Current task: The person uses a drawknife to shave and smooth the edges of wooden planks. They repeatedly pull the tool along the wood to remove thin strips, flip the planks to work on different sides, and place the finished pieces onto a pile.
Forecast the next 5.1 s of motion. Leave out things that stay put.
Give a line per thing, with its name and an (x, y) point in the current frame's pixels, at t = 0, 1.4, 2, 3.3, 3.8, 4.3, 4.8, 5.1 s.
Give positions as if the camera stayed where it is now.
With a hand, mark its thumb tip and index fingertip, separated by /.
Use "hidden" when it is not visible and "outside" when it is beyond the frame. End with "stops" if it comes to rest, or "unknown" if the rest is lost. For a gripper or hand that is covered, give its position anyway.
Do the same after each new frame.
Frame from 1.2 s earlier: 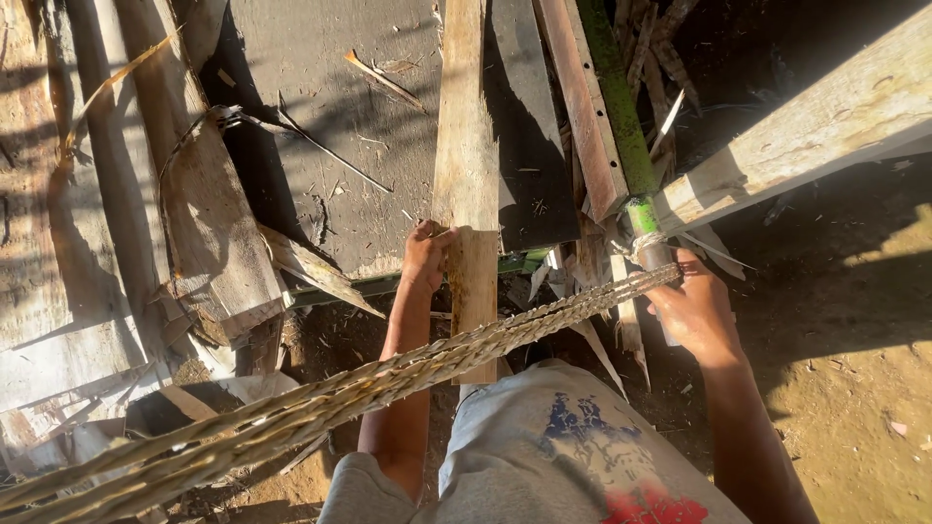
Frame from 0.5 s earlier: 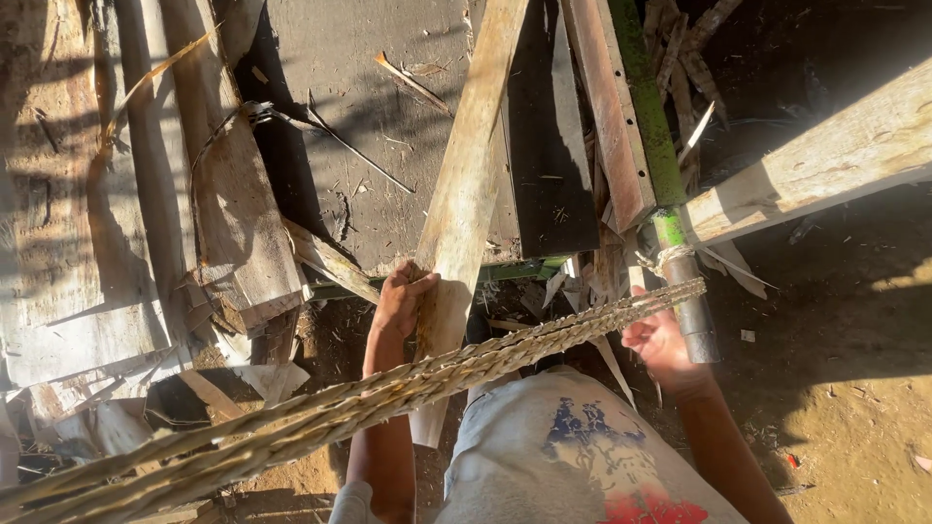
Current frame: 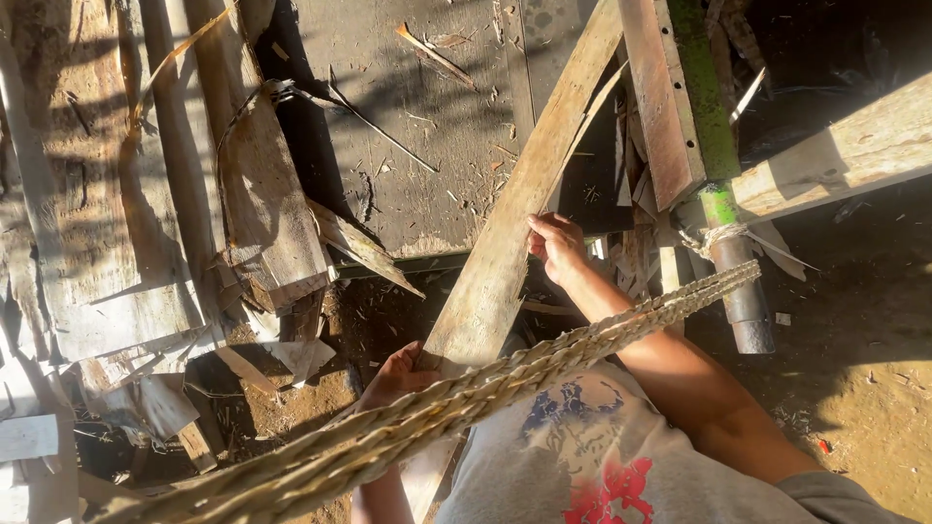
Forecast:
narrow pale wood strip: (510, 233) (440, 148) (468, 164) outside outside outside outside hidden
wide orange-brown wood sheet: (90, 153) (90, 153) (90, 153) (90, 153) (90, 153) (117, 128) (265, 142) (317, 137)
left hand: (434, 371)/(437, 353) (451, 200)/(444, 203) (471, 189)/(460, 191) (179, 391)/(184, 384) (132, 306)/(150, 299) (157, 277)/(164, 277) (315, 349)/(340, 339) (324, 274)/(338, 261)
right hand: (530, 218)/(533, 222) (632, 339)/(633, 328) (614, 323)/(617, 318) (274, 356)/(263, 339) (381, 322)/(379, 316) (334, 298)/(334, 292) (327, 280)/(346, 246) (372, 278)/(369, 255)

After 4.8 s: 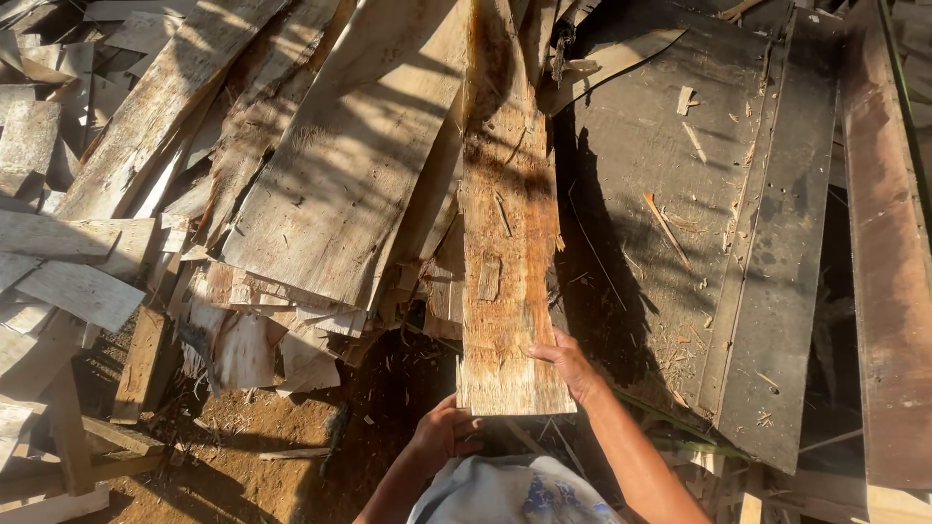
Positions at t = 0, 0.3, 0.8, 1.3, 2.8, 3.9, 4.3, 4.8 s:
wide orange-brown wood sheet: (508, 204) (554, 230) (706, 271) (730, 317) (728, 321) (739, 313) (730, 312) (725, 301)
green cutter blade lever with metal handle: (896, 262) (896, 262) (896, 262) (896, 262) (896, 262) (895, 370) (867, 368) (856, 351)
left hand: (470, 400)/(474, 401) (534, 345)/(523, 335) (682, 394)/(667, 356) (750, 444)/(751, 388) (708, 444)/(698, 406) (725, 399)/(711, 358) (725, 389)/(715, 351) (723, 379)/(706, 346)
right hand: (528, 351)/(541, 329) (590, 382)/(586, 358) (743, 457)/(733, 431) (737, 480)/(724, 463) (790, 500)/(792, 486) outside outside outside

